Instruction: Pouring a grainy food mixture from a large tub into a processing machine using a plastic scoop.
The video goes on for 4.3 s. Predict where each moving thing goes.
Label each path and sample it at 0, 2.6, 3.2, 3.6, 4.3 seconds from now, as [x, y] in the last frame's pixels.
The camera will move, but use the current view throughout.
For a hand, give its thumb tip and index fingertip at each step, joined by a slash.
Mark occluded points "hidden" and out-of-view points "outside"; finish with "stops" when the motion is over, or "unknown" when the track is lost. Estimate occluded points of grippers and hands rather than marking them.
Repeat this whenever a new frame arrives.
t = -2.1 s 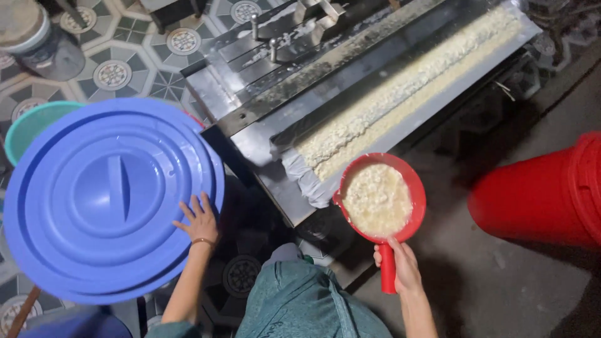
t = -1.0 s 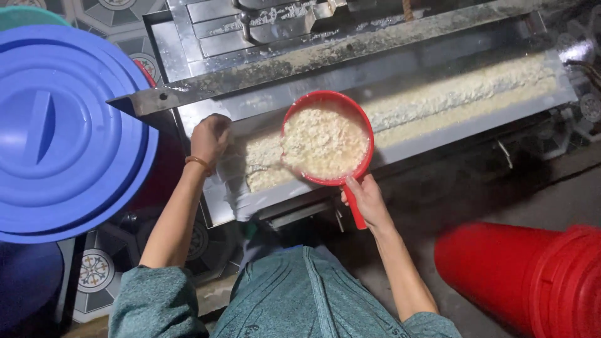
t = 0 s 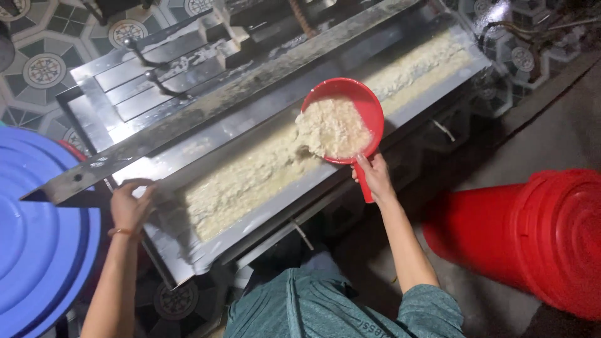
red plastic scoop: [343, 123] [471, 50] [410, 74] [385, 88] [324, 124]
white mesh liner cloth: [315, 155] [321, 138] [334, 138] [330, 135] [334, 133]
left hand: [154, 184]/[151, 182] [148, 181]/[150, 191] [151, 199]/[147, 201] [151, 197]/[150, 197] [153, 191]/[156, 184]
right hand: [359, 155]/[362, 153] [482, 81]/[480, 84] [428, 105]/[431, 104] [404, 119]/[407, 117] [345, 157]/[354, 149]

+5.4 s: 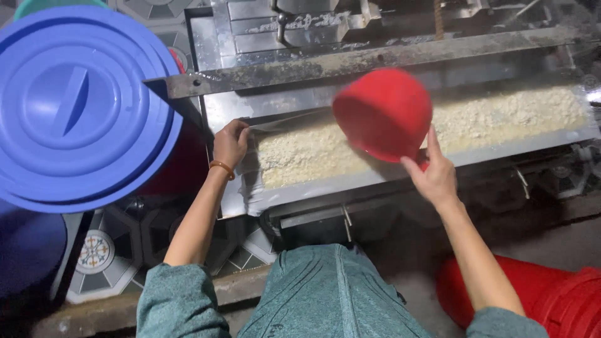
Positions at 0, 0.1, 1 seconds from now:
red plastic scoop: [383, 115] [407, 82] [350, 24]
white mesh liner cloth: [423, 141] [424, 146] [380, 152]
left hand: [248, 131]/[248, 127] [246, 131]/[247, 128] [232, 139]/[227, 137]
right hand: [406, 160]/[432, 125] [416, 129]/[422, 123] [370, 52]/[362, 60]

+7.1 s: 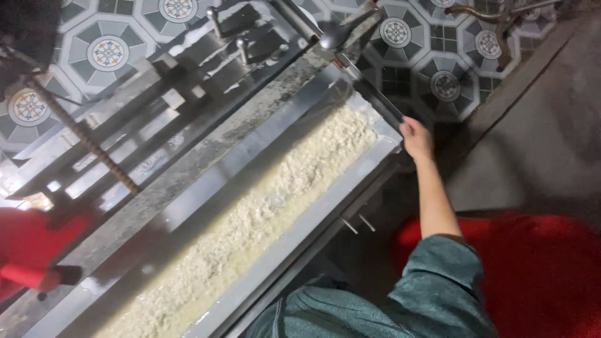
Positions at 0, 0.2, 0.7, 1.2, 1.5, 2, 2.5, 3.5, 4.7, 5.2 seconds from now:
red plastic scoop: [30, 246] [30, 246] [30, 246] [30, 246] [30, 246] [30, 246] [30, 246] [30, 246] [89, 201] [381, 122]
white mesh liner cloth: [239, 239] [245, 231] [291, 209] [279, 213] [287, 208] [290, 212] [298, 210] [239, 239] [187, 299] [187, 299]
left hand: [54, 311]/[64, 297] [183, 248]/[185, 237] [375, 105]/[371, 96] [343, 132]/[342, 129] [373, 102]/[377, 95] [343, 99]/[347, 102] [359, 76]/[356, 67] outside outside outside
right hand: [402, 123]/[405, 116] [390, 121]/[387, 113] [380, 118]/[374, 119] [364, 155]/[365, 155] [395, 123]/[393, 116] [372, 112]/[368, 110] [385, 109]/[383, 106] unknown

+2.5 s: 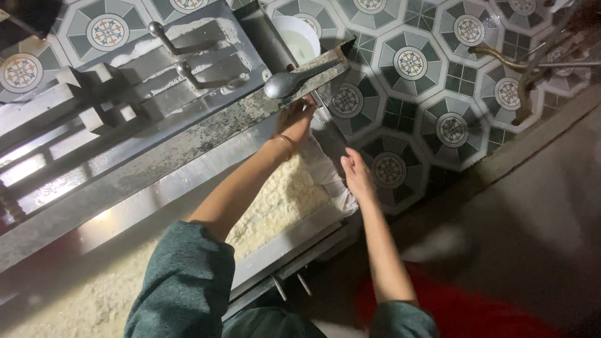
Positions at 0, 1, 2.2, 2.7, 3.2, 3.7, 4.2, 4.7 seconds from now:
red plastic scoop: outside outside outside [296, 196] [250, 205] [197, 247] [120, 291] [44, 327]
white mesh liner cloth: [230, 249] [149, 273] [71, 331] stops
left hand: [317, 119]/[318, 108] outside outside outside outside outside outside outside

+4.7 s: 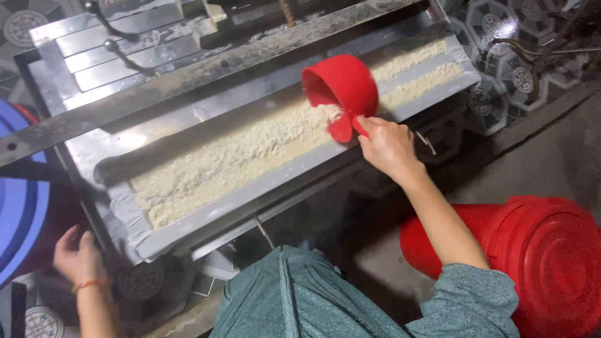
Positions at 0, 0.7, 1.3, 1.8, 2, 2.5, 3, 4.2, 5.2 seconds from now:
red plastic scoop: [341, 94] [260, 135] [287, 139] [246, 134] [213, 154] [183, 161] [223, 160] [137, 200] [133, 178]
white mesh liner cloth: [291, 146] [291, 146] [291, 146] [291, 146] [291, 146] [291, 146] [291, 146] [291, 146] [301, 138]
left hand: [86, 232]/[75, 226] [89, 224]/[79, 216] [87, 232]/[78, 225] [115, 219]/[109, 210] [117, 218]/[112, 210] [152, 215]/[142, 201] [179, 211]/[160, 190] [139, 211]/[134, 209] [140, 212]/[131, 203]
right hand: [364, 138]/[361, 116] [294, 180]/[285, 160] [342, 179]/[322, 167] [275, 187]/[265, 166] [256, 196]/[244, 177] [214, 216]/[201, 195] [272, 198]/[269, 176] [184, 214]/[168, 214] [173, 226]/[157, 221]

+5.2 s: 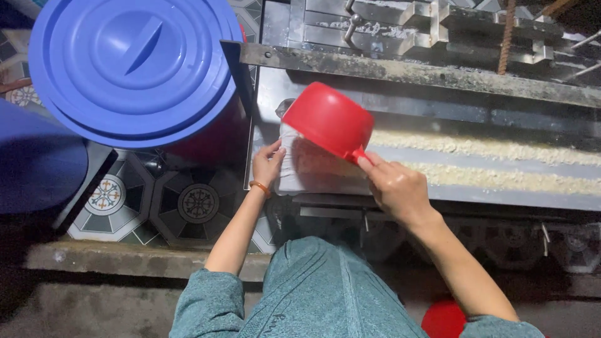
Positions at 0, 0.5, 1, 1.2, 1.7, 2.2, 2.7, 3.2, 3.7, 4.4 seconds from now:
red plastic scoop: [328, 122] [321, 133] [485, 19] [453, 11] [406, 31] [397, 36] stops
white mesh liner cloth: [446, 167] [445, 168] [463, 170] [478, 168] [510, 157] [498, 168] [489, 175] [482, 172] [539, 172] [507, 174]
left hand: [284, 150]/[281, 140] [282, 153]/[280, 146] [296, 142]/[297, 140] [296, 139]/[294, 137] [294, 147]/[298, 148] [296, 150]/[295, 153] [383, 190]/[392, 172] [400, 169]/[406, 169] [382, 164]/[383, 164] [395, 159]/[395, 162]
right hand: [366, 176]/[357, 165] [373, 175]/[360, 169] [504, 80]/[512, 63] [478, 52]/[482, 44] [466, 58]/[469, 47] [422, 157]/[424, 157] [428, 187]/[432, 188] outside outside outside

